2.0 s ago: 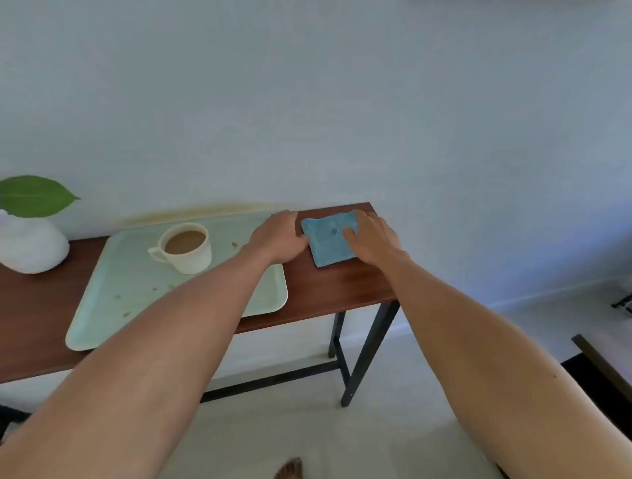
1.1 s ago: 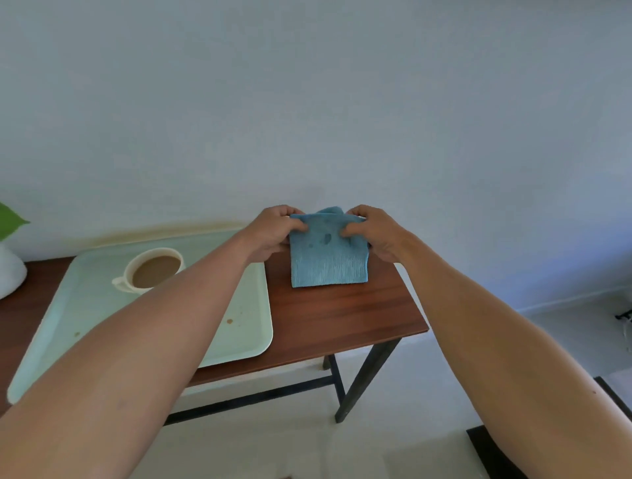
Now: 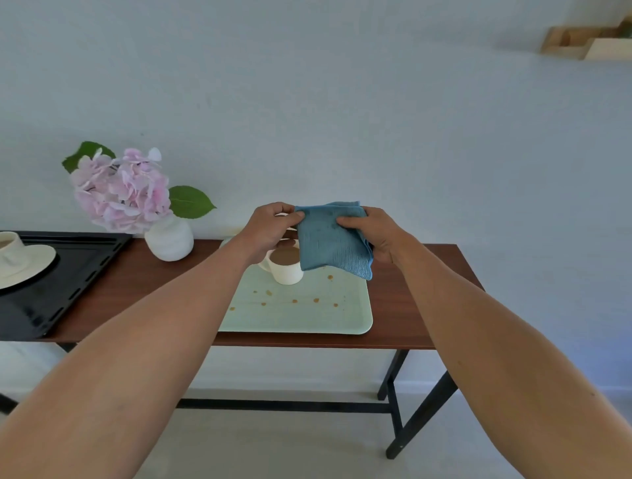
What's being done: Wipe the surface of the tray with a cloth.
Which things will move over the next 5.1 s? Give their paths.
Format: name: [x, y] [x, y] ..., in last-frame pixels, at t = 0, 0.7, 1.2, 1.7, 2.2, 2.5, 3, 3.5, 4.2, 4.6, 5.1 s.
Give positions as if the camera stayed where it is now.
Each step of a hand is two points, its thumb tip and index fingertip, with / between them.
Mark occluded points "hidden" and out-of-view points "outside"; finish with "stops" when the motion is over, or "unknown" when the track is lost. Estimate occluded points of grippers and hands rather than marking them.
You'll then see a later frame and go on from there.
blue cloth: [334, 239] [333, 231] [343, 265] [353, 271] [356, 281] [336, 294] [336, 297] [302, 300] [260, 301] [251, 297] [251, 299]
left hand: [303, 214]/[301, 215] [231, 279]/[225, 255] [203, 300]/[212, 275] [206, 300]/[215, 280] [208, 299]/[215, 280] [209, 300]/[215, 281] [208, 300]/[214, 282] [208, 301]/[214, 282] [208, 301]/[214, 281] [198, 298]/[206, 276] [196, 299]/[204, 277]
right hand: [335, 222]/[335, 217] [352, 245]/[343, 242] [341, 276]/[327, 273] [345, 287]/[333, 276] [343, 292]/[335, 285] [343, 314]/[320, 305] [344, 312]/[323, 312] [307, 312]/[293, 309] [248, 314]/[237, 304] [238, 316]/[221, 304] [235, 317]/[227, 306]

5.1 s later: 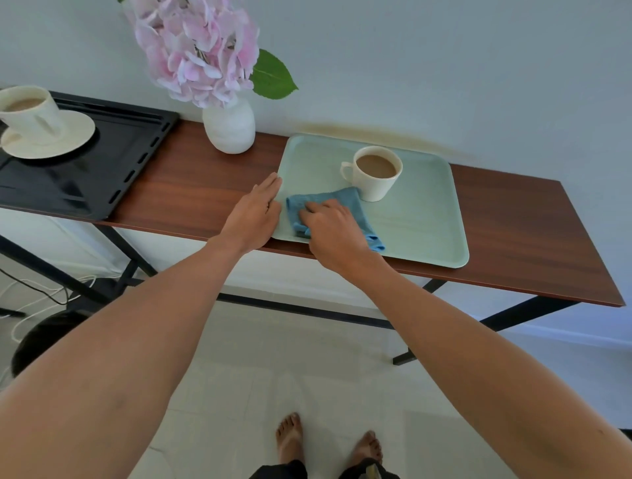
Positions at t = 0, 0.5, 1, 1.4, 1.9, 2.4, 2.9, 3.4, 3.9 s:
blue cloth: [331, 210] [347, 209] [348, 209] [340, 209] [357, 215] [388, 222] [420, 225] [465, 220] [457, 192]
left hand: [271, 202]/[277, 178] [274, 202]/[277, 177] [275, 192]/[280, 171] [274, 181]/[281, 164] [271, 180]/[281, 164] [272, 179]/[281, 165] [276, 179]/[282, 162] [327, 188]/[319, 172] [327, 189]/[319, 171]
right hand: [315, 228]/[304, 215] [329, 220]/[324, 214] [330, 221]/[320, 214] [318, 219]/[315, 213] [342, 231]/[326, 223] [390, 247]/[356, 233] [425, 246]/[393, 238] [448, 230]/[432, 229] [438, 198]/[428, 195]

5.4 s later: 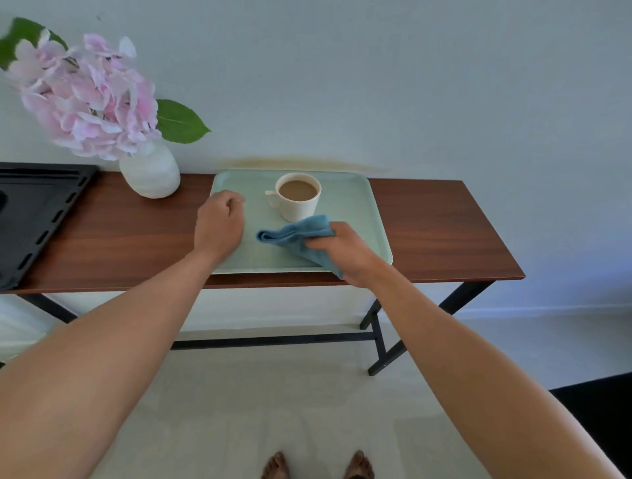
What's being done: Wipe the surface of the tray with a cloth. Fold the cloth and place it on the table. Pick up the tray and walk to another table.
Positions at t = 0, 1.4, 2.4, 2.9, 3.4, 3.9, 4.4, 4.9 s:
blue cloth: [304, 239] [438, 212] [432, 218] stops
left hand: [234, 201]/[245, 201] [416, 208]/[407, 192] [412, 198]/[395, 172] [310, 199]/[282, 168] [244, 223]/[220, 195] [215, 220]/[209, 231] [207, 219]/[203, 227] [208, 216]/[206, 227]
right hand: [307, 245]/[293, 235] [463, 215]/[456, 192] [441, 199]/[445, 180] [371, 204]/[380, 180] [358, 222]/[372, 208] [376, 224]/[380, 228] [380, 221]/[382, 233] [395, 218]/[395, 231]

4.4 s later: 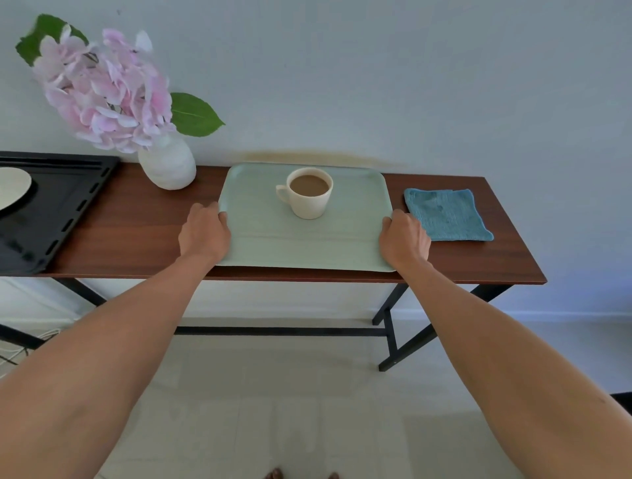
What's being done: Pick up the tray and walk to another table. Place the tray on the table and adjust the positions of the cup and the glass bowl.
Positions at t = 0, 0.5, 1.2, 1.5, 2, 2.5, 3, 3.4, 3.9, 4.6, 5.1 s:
pale green tray: [305, 217] [314, 215] [407, 243] [522, 316] outside outside outside outside outside outside outside
white cup of coffee: [309, 193] [318, 188] [425, 209] [553, 285] outside outside outside outside outside outside outside
left hand: [219, 212]/[215, 219] [219, 209]/[217, 219] [300, 201]/[304, 206] [402, 238]/[401, 242] outside outside outside outside outside outside outside
right hand: [392, 218]/[394, 231] [408, 216]/[407, 229] [539, 288]/[534, 309] outside outside unknown

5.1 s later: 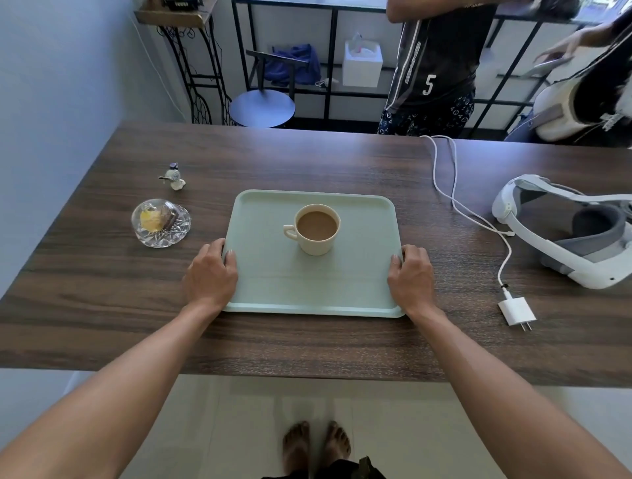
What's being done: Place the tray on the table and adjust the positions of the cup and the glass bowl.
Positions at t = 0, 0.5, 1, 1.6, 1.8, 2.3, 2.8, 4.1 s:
small glass bowl: [161, 222] [161, 222] [161, 222] [161, 222] [161, 222] [159, 223] [192, 205] [211, 177]
left hand: [228, 250]/[226, 245] [273, 238]/[269, 223] [288, 227]/[288, 222] [220, 221]/[210, 205] [165, 223]/[141, 200] [147, 239]/[125, 208] [176, 224]/[166, 200] [187, 205]/[190, 186]
right hand: [398, 256]/[400, 257] [334, 252]/[348, 218] [316, 251]/[330, 221] [306, 221]/[313, 195] [236, 228]/[235, 197] [155, 248]/[159, 219] [174, 223]/[187, 206] [204, 200]/[211, 177]

